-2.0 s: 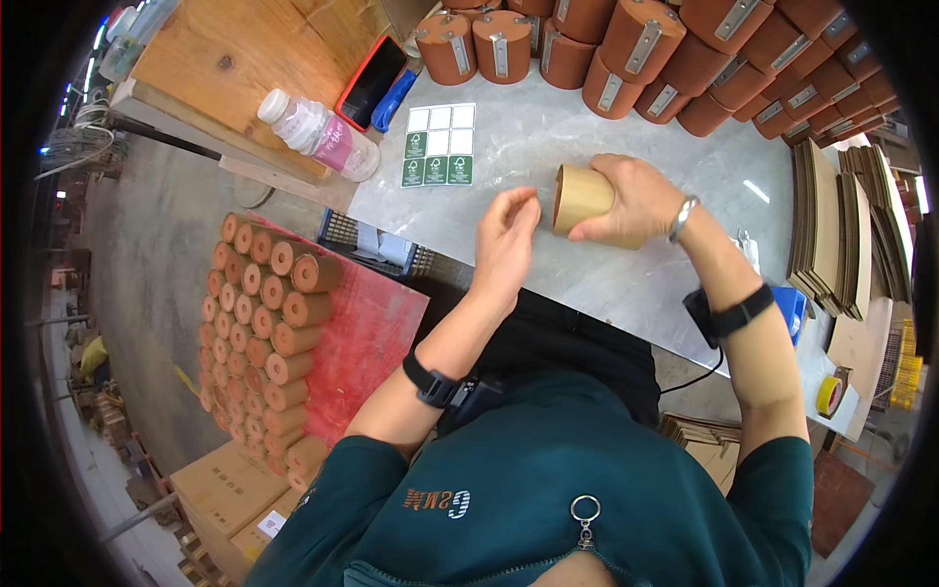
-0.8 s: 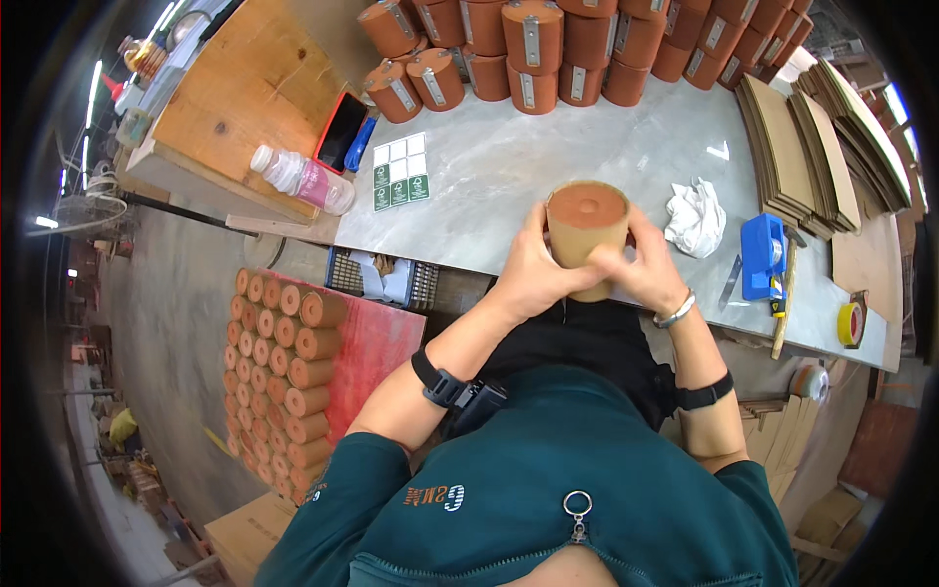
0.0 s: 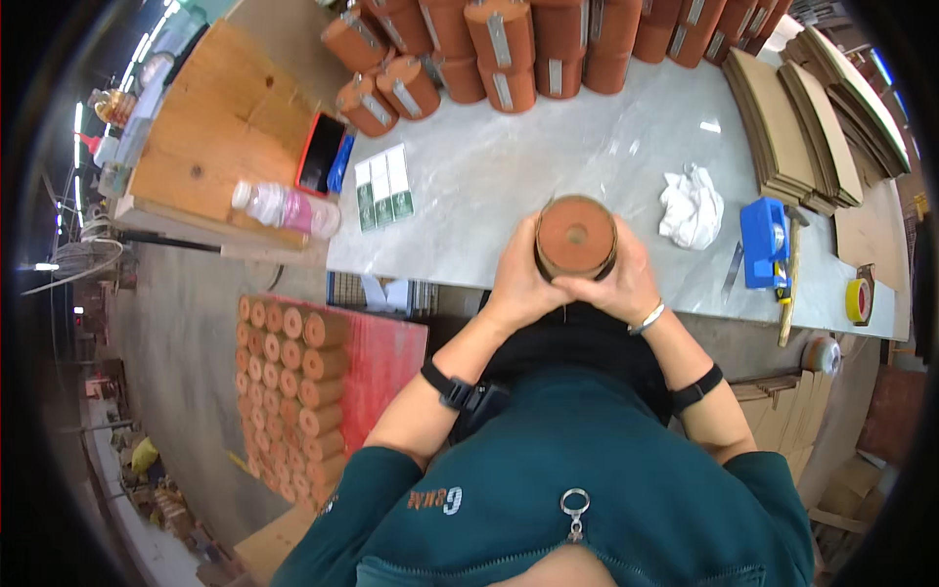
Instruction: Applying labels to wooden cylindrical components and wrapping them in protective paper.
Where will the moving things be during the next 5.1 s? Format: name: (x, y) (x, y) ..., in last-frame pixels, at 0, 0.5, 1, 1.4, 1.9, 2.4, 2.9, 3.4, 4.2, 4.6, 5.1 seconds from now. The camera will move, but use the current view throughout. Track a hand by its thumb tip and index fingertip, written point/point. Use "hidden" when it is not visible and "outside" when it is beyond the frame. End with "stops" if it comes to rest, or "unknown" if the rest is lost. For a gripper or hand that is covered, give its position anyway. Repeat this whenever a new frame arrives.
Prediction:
paper-wrapped wooden cylinder: (575, 241) (595, 255) (616, 268) (704, 247) (768, 206) (769, 209) (768, 210) (767, 216) (758, 241) (690, 241) (681, 260)
piece of clear tape: hidden hidden hidden hidden hidden hidden (760, 288) (783, 275) (764, 244) (698, 246) (678, 264)
left hand: (589, 279)/(557, 212) (581, 265)/(596, 212) (604, 272)/(631, 272) (711, 270)/(692, 210) (778, 207)/(769, 195) (778, 210)/(768, 196) (779, 212)/(768, 197) (774, 225)/(768, 198) (762, 259)/(750, 209) (699, 241)/(687, 203) (684, 242)/(688, 225)
right hand: (559, 280)/(583, 212) (650, 246)/(613, 224) (632, 298)/(633, 242) (705, 288)/(732, 235) (785, 259)/(782, 256) (764, 248)/(756, 257) (762, 294)/(754, 311) (787, 281)/(783, 296) (770, 250)/(773, 274) (702, 253)/(709, 273) (698, 272)/(717, 287)

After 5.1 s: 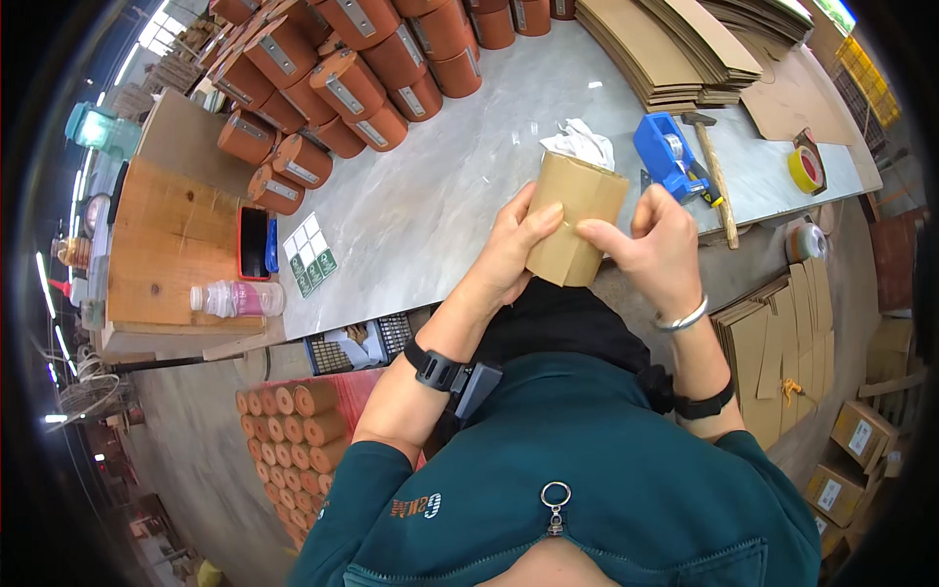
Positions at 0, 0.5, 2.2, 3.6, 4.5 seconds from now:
paper-wrapped wooden cylinder: (575, 220) (451, 260) (386, 532) hidden hidden
brown wooden cylinder with metal strips: (348, 85) (348, 85) hidden (446, 245) (449, 233)
white wiping cloth: (580, 144) (580, 144) (580, 144) (521, 180) (500, 268)
left hand: (559, 202)/(574, 184) (441, 277)/(495, 196) (395, 521)/(392, 520) (480, 273)/(428, 220) (489, 258)/(445, 197)
right hand: (597, 223)/(628, 229) (492, 309)/(512, 198) (476, 270)/(467, 256) (526, 192)/(524, 172) (509, 272)/(478, 206)

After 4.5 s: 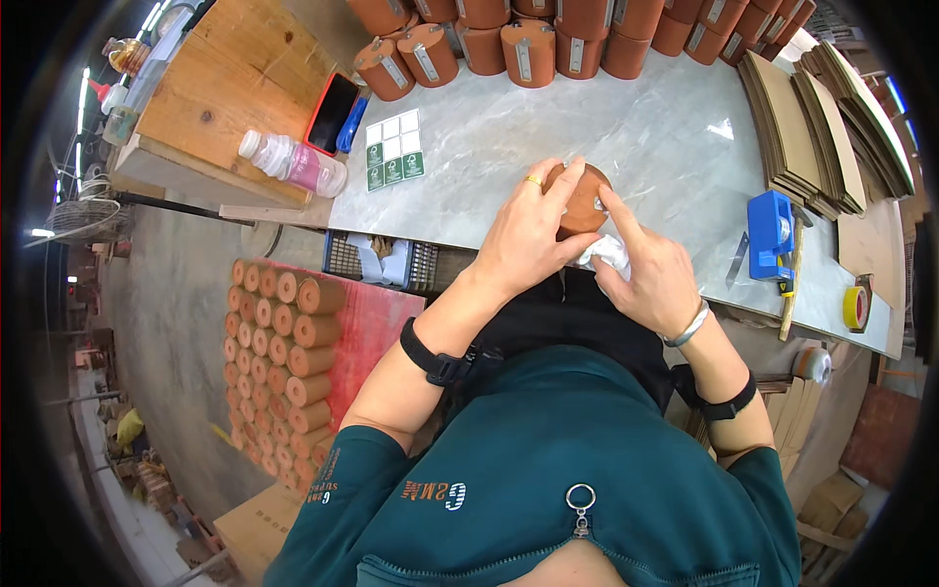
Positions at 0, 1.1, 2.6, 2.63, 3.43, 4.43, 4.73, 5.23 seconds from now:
brown wooden cylinder with metal strips: (577, 200) (580, 199) (560, 208) (561, 213) (575, 201) (564, 197) (561, 192) (573, 191)
white wiping cloth: (606, 257) (599, 275) (587, 190) (590, 176) (686, 194) stops
left hand: (590, 240)/(580, 162) (569, 239)/(566, 216) (506, 154)/(582, 159) (508, 159)/(582, 167) (518, 172)/(559, 163) (522, 177)/(568, 169) (530, 183)/(552, 161) (483, 169)/(456, 146)
right hand: (606, 263)/(611, 188) (595, 281)/(607, 201) (594, 224)/(587, 195) (599, 207)/(593, 179) (582, 231)/(610, 174) (607, 237)/(613, 184) (603, 222)/(605, 179) (591, 221)/(621, 167)

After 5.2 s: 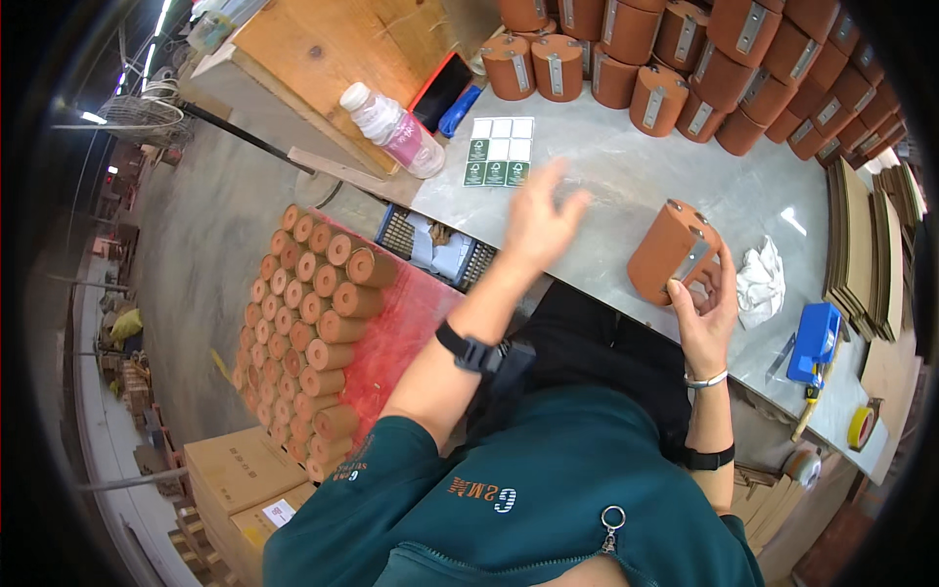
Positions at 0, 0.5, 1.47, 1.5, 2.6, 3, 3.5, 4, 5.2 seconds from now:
sheet of green labels: (499, 151) (499, 145) (650, 179) (648, 183) (625, 197) (621, 199) (607, 203) (599, 159) (510, 135)
green FSC label sticker: (518, 173) (513, 173) (684, 239) (682, 241) (668, 263) (668, 268) (662, 267) (705, 232) (693, 297)
left hand: (585, 199)/(561, 166) (507, 166)/(471, 163) (636, 234)/(645, 216) (636, 235)/(645, 216) (640, 241)/(647, 234) (646, 252)/(648, 239) (641, 259)/(641, 241) (595, 213)/(593, 193) (671, 308)/(668, 304)
right hand: (671, 282)/(711, 238) (675, 305)/(722, 251) (659, 263)/(674, 249) (656, 264)/(673, 249) (658, 275)/(668, 258) (662, 281)/(666, 267) (657, 281)/(660, 267) (715, 240)/(710, 242) (709, 300)/(712, 284)

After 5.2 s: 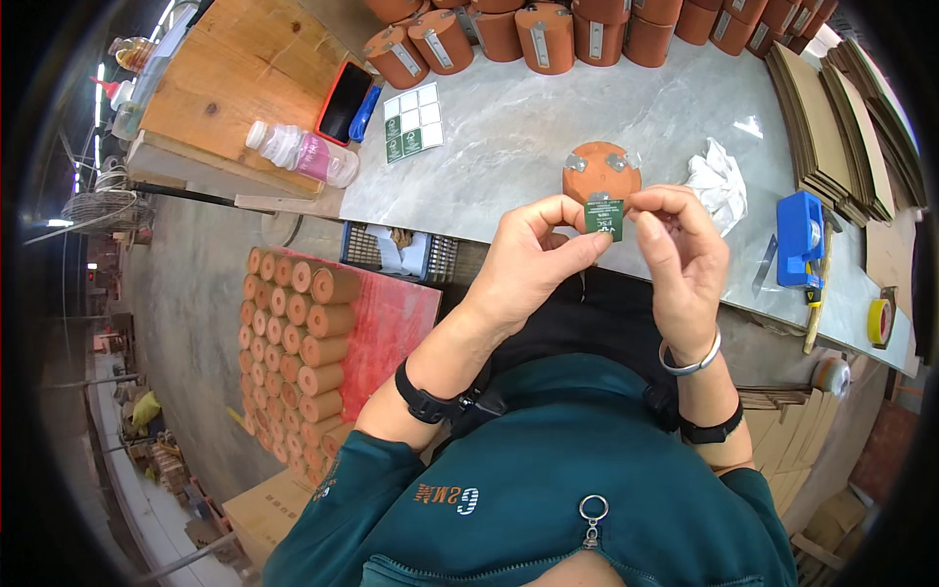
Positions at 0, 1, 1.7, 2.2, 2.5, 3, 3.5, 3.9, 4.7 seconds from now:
brown wooden cylinder with metal strips: (602, 182) (613, 212) (608, 213) (609, 216) (608, 215) (607, 215) (612, 212) (653, 261) (508, 243)
green FSC label sticker: (603, 219) (637, 212) (627, 214) (628, 217) (627, 216) (625, 215) (623, 216) (647, 272) (488, 240)
brown wrapping paper sheet: hidden hidden hidden hidden hidden hidden hidden (885, 143) (861, 134)
left hand: (603, 240)/(599, 237) (612, 189)/(604, 158) (601, 187)/(608, 167) (600, 188)/(612, 175) (600, 188)/(612, 174) (604, 192)/(612, 175) (607, 211)/(613, 173) (651, 272)/(653, 219) (470, 252)/(517, 226)
right hand: (640, 219)/(641, 201) (652, 202)/(651, 214) (638, 202)/(646, 216) (636, 206)/(645, 217) (634, 204)/(643, 215) (633, 206)/(643, 217) (654, 194)/(682, 168) (667, 208)/(676, 217) (855, 170)/(881, 184)

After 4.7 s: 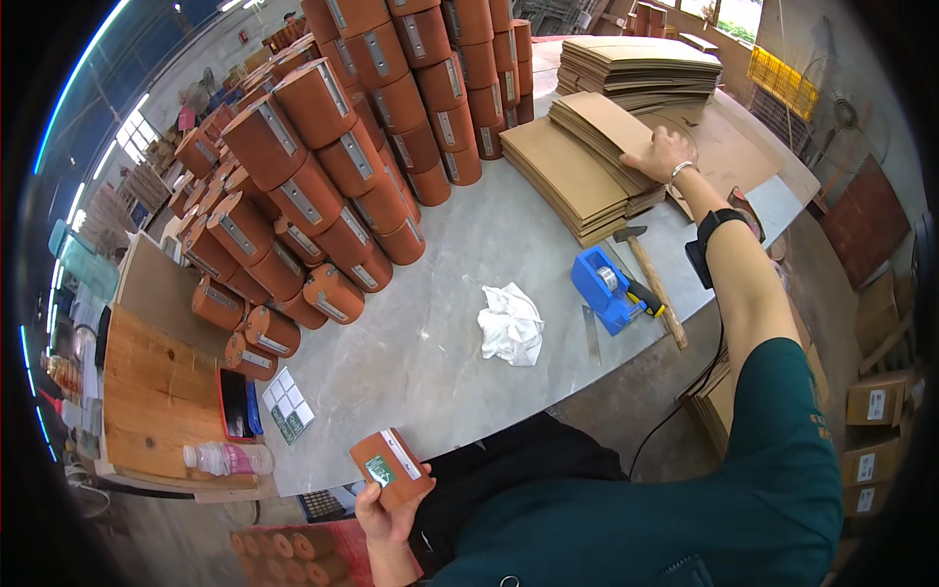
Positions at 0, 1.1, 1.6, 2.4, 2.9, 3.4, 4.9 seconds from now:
brown wooden cylinder with metal strips: (390, 468) (372, 435) (397, 401) (403, 403) (389, 401) (394, 400) (378, 397)
green FSC label sticker: (380, 471) (396, 438) hidden hidden hidden hidden hidden
brown wrapping paper sheet: (612, 128) (409, 417) (410, 431) (403, 430) (377, 426) (369, 417) (348, 413)
left hand: (372, 487)/(395, 448) (395, 452)/(341, 405) (413, 427)/(371, 382) (393, 400)/(381, 378) (394, 399)/(387, 376) (394, 410)/(387, 394) (351, 408)/(347, 402)
right hand: (627, 163)/(659, 140) (500, 428)/(461, 420) (501, 433)/(460, 424) (499, 424)/(471, 420) (412, 392)/(404, 385) (396, 386)/(396, 371) (399, 422)/(356, 377)

